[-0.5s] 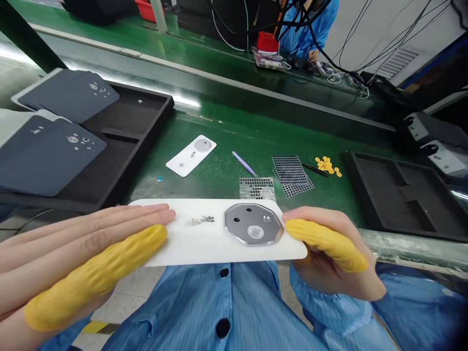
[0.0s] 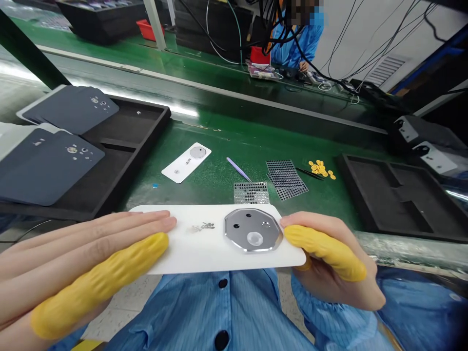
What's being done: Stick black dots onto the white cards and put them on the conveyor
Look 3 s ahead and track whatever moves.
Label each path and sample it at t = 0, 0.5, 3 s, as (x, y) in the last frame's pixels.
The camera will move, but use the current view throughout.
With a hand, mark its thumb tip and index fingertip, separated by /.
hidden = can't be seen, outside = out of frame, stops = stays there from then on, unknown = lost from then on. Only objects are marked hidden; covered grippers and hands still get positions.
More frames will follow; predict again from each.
white card with round camera plate: (217, 239) (344, 215) (330, 210)
clear sheet of black dots, partly used: (252, 194) (252, 194) (246, 219)
right hand: (282, 235)/(278, 220) (351, 240)/(356, 233) (340, 229)/(324, 216)

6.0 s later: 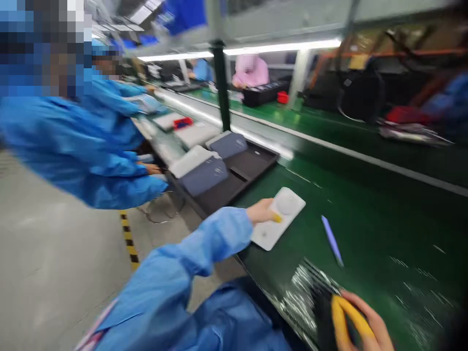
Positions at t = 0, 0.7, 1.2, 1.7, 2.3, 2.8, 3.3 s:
white card with round camera plate: (277, 218) (304, 320) (307, 326) (300, 316) (278, 286) (299, 315) (300, 311)
clear sheet of black dots, partly used: hidden (349, 291) (349, 291) (349, 291) (326, 292) (319, 291) (319, 300)
left hand: (289, 227)/(292, 216) (330, 328)/(325, 286) (321, 335)/(322, 285) (322, 310)/(315, 287) (294, 268)/(290, 266) (322, 295)/(320, 295) (315, 286)/(320, 283)

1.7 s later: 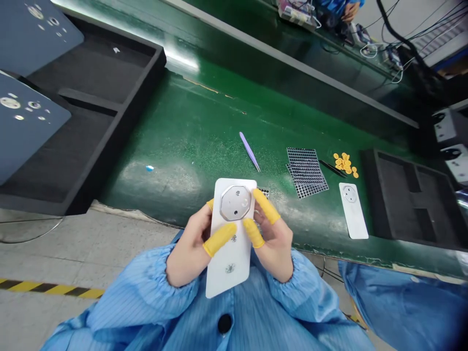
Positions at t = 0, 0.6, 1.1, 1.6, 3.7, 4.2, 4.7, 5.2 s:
white card with round camera plate: (230, 237) (202, 228) (231, 231) (239, 219) hidden hidden (358, 227) (358, 227)
white card with round camera plate: hidden hidden hidden hidden hidden outside (160, 188) (219, 217)
clear sheet of black dots, partly used: (264, 194) (248, 202) (242, 206) (245, 209) (253, 206) (253, 206) (246, 203) (246, 202)
left hand: (243, 230)/(237, 208) (216, 202)/(215, 198) (244, 210)/(245, 206) (239, 201)/(244, 195) (89, 136)/(44, 98) outside (150, 164)/(186, 172) (223, 200)/(225, 199)
right hand: (246, 224)/(255, 196) (256, 216)/(254, 203) (250, 210)/(242, 203) (247, 200)/(244, 193) unknown

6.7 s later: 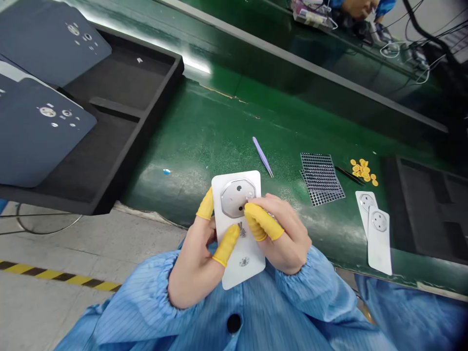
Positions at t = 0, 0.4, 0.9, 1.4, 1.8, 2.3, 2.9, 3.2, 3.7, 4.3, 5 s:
white card with round camera plate: (240, 230) (236, 230) (237, 235) (238, 249) (239, 252) (237, 257) (205, 190) (211, 186) stops
purple tweezers: (263, 156) (263, 156) (263, 156) (263, 156) (263, 156) (263, 156) (260, 151) (262, 148) (232, 172) (232, 174) (233, 176)
left hand: (239, 232)/(219, 183) (244, 216)/(239, 197) (253, 227)/(246, 208) (240, 228)/(244, 234) (243, 234)/(248, 231) (244, 227)/(242, 233) (212, 174)/(209, 172) (208, 187)/(205, 188) (211, 184)/(208, 182) (215, 187)/(209, 188) (210, 188)/(207, 185)
right hand: (256, 220)/(248, 212) (254, 214)/(252, 207) (252, 219)/(248, 212) (254, 239)/(243, 224) (253, 242)/(245, 227) (250, 241)/(237, 217) (255, 151)/(260, 147) (260, 150)/(255, 145) (244, 179)/(225, 174) (235, 178)/(225, 172) (245, 187)/(225, 183)

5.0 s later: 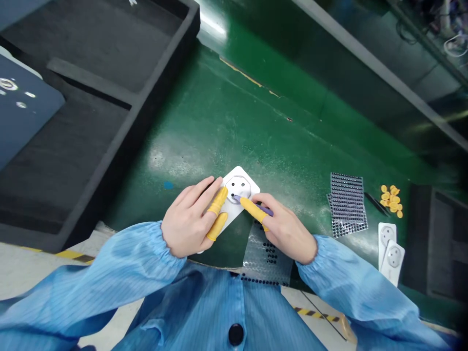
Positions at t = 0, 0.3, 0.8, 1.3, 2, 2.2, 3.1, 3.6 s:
purple tweezers: (254, 205) (252, 203) (253, 202) (250, 188) (292, 177) (306, 192) stops
left hand: (223, 213)/(218, 206) (225, 218)/(221, 206) (225, 219)/(224, 205) (225, 218)/(222, 199) (235, 223)/(232, 187) (228, 220)/(233, 194) unknown
right hand: (266, 215)/(241, 206) (259, 212)/(237, 202) (262, 213)/(241, 210) (260, 201)/(240, 195) (282, 177)/(271, 169) (261, 195)/(253, 192) unknown

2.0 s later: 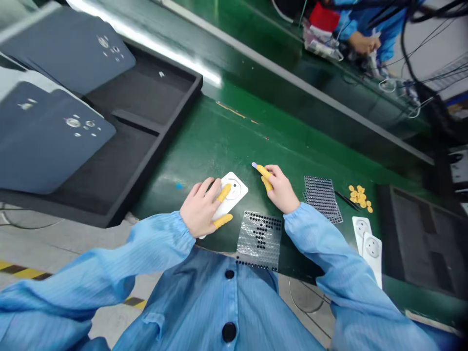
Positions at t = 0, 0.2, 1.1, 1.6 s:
white card with round camera plate: (222, 203) (220, 204) outside outside
purple tweezers: (266, 174) (274, 181) stops
left hand: (230, 216)/(227, 188) (225, 214)/(228, 194) outside/(322, 280) unknown
right hand: (264, 179)/(255, 174) (249, 192)/(243, 192) unknown

